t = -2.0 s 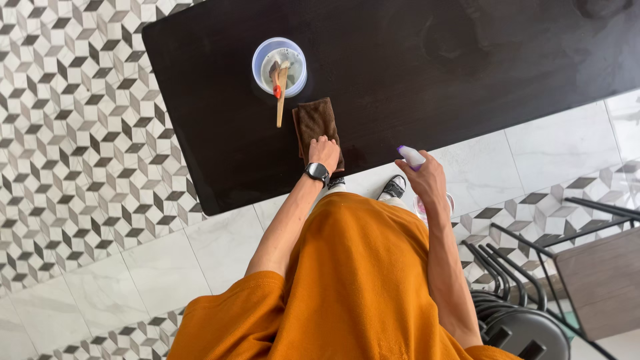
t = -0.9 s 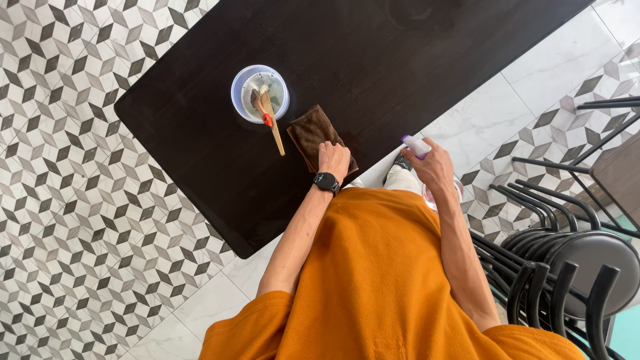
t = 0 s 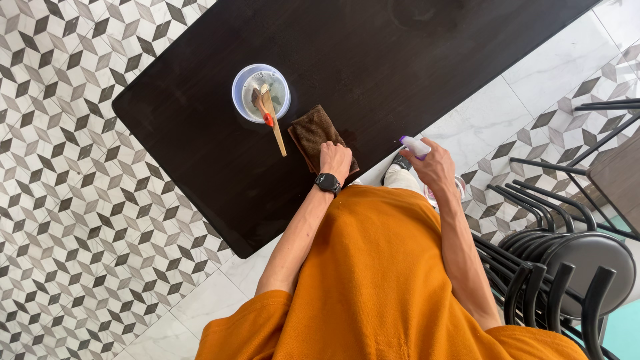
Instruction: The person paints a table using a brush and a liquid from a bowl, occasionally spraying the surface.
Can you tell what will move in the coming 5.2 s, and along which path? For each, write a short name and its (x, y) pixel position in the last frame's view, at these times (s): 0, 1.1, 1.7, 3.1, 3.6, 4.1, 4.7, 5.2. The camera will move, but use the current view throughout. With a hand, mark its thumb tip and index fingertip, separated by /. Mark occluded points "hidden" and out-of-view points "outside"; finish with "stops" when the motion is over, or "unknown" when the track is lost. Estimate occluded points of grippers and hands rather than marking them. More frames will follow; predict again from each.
clear spray bottle with white and purple nozzle: (428, 168) (434, 171) (438, 124) (454, 91) (453, 93) (460, 86) (453, 64) (462, 38)
left hand: (340, 161)/(339, 163) (343, 161)/(341, 163) (349, 158)/(342, 146) (378, 147)/(361, 143) (378, 145)/(362, 141) (378, 146)/(363, 141) (369, 142)/(357, 141) (374, 145)/(361, 143)
right hand: (399, 153)/(413, 149) (406, 158)/(421, 157) (415, 118)/(429, 105) (420, 109)/(421, 100) (425, 115)/(424, 104) (429, 106)/(431, 97) (424, 66)/(427, 59) (453, 38)/(459, 23)

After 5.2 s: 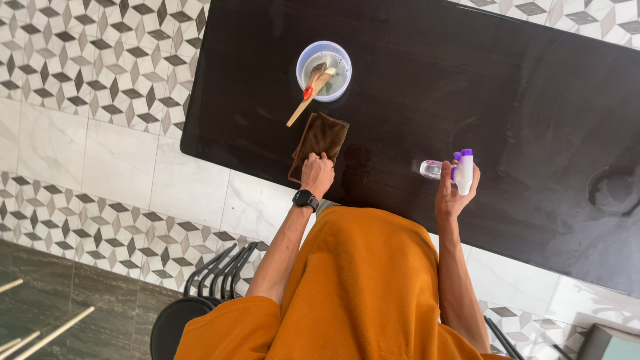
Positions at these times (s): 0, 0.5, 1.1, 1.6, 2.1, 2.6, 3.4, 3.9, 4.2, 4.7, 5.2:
long wooden brush with dark bristles: (309, 98) (309, 98) (309, 98) (320, 101) (324, 114) (386, 46) outside outside outside outside (374, 3)
left hand: (332, 167)/(326, 156) (325, 174)/(329, 156) (329, 184)/(335, 158) (327, 189)/(335, 164) (328, 183)/(335, 165) (320, 120)/(329, 150) (322, 108)/(330, 138) stops
right hand: (445, 163)/(459, 159) (445, 184)/(477, 196) (316, 128)/(331, 110) (325, 126)/(330, 131) (338, 149)/(339, 155) (388, 99)/(400, 84) (387, 30)/(396, 17) (375, 56)/(384, 45) (388, 26)/(395, 16) (380, 60)/(385, 51) (375, 69)/(383, 58)

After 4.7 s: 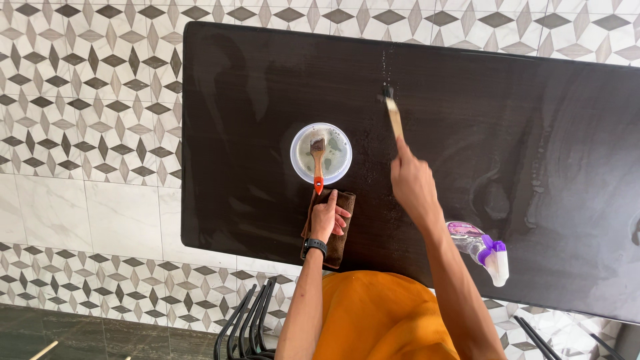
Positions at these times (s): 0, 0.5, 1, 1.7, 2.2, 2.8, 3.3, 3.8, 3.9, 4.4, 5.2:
long wooden brush with dark bristles: (394, 120) (392, 133) (391, 152) (397, 116) (398, 97) (387, 188) (387, 209) (392, 209) (388, 217) (363, 299) (361, 322)
left hand: (333, 190)/(346, 217) (333, 189)/(346, 216) (334, 190)/(347, 217) (334, 190)/(347, 217) (333, 192)/(345, 218) (332, 194)/(345, 220) (332, 204)/(344, 229) (335, 214)/(350, 235) (337, 222)/(351, 237) (329, 263)/(326, 254) (332, 252)/(330, 240)
right hand: (399, 158)/(402, 140) (395, 171)/(401, 150) (401, 181)/(399, 161) (408, 147)/(405, 127) (405, 128)/(404, 107) (395, 225)/(395, 201) (392, 243)/(394, 220) (396, 239)/(398, 217) (395, 244)/(395, 221) (371, 326)/(370, 303) (378, 345)/(370, 324)

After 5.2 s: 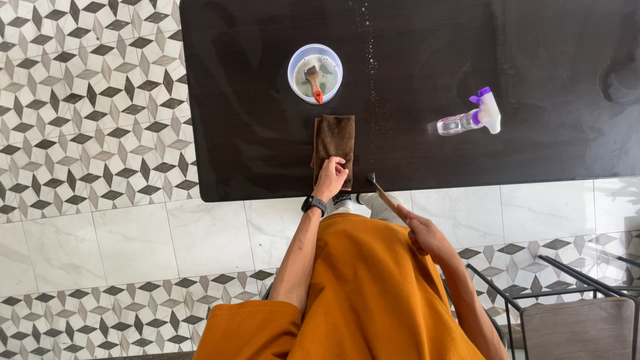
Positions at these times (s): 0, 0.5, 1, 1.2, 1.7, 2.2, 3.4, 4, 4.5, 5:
long wooden brush with dark bristles: (389, 202) (389, 118) (404, 127) (398, 149) (404, 165) (405, 160) (404, 127) (398, 194) (394, 114) (401, 191)
left hand: (347, 171)/(343, 162) (351, 170)/(344, 160) (353, 161)/(346, 153) (354, 160)/(346, 150) (351, 159)/(346, 149) (351, 158)/(345, 150) (357, 166)/(342, 162) (353, 168)/(337, 164) (347, 149)/(339, 146) (355, 142)/(344, 129)
right hand: (411, 218)/(399, 209) (402, 136)/(398, 117) (430, 142)/(414, 130) (428, 157)/(411, 149) (433, 164)/(417, 160) (435, 158)/(421, 156) (428, 148)/(419, 137) (420, 216)/(411, 203) (404, 142)/(401, 129) (421, 220)/(414, 207)

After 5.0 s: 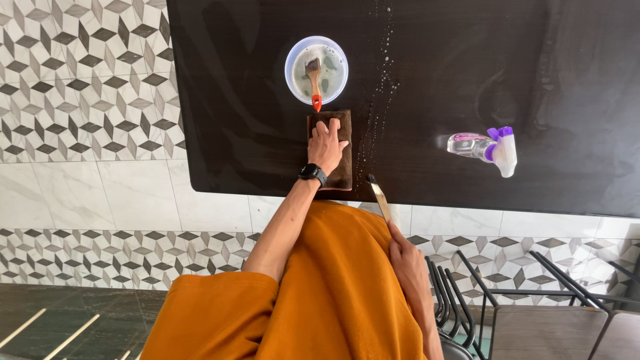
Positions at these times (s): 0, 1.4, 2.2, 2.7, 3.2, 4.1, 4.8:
long wooden brush with dark bristles: (383, 205) (328, 83) (322, 67) (326, 76) stops
paintbrush with red-tipped handle: (315, 84) (315, 84) (315, 84) (290, 56) (298, 65) (299, 58) (300, 48)
left hand: (346, 141)/(336, 127) (330, 139)/(331, 116) (341, 123)/(324, 114) (330, 134)/(331, 110) (331, 139)/(331, 113) (333, 131)/(334, 109) (333, 140)/(332, 111)
right hand: (396, 241)/(393, 224) (330, 103)/(331, 88) (310, 95)/(300, 81) (296, 50)/(300, 50) (300, 60)/(309, 64) (298, 55)/(307, 59) (311, 37)/(314, 40)

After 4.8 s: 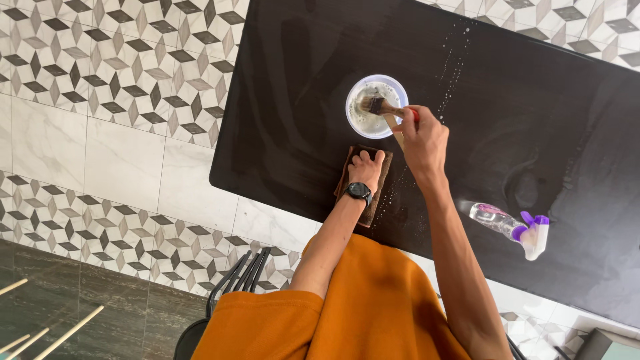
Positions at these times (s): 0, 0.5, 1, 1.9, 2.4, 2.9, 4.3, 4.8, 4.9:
paintbrush with red-tipped handle: (391, 110) (427, 118) (416, 123) (506, 51) (493, 18) (464, 37) (467, 71) (480, 55) (489, 29)
left hand: (368, 183)/(377, 156) (371, 182)/(380, 157) (363, 177)/(371, 155) (376, 163)/(376, 156) (373, 161)/(371, 153) stops
right hand: (409, 109)/(407, 108) (457, 126)/(445, 126) (446, 132)/(439, 133) (546, 46)/(535, 49) (497, 30)/(506, 14) (460, 62)/(468, 45) (482, 74)/(482, 79) (495, 55)/(497, 56) (500, 32)/(506, 27)

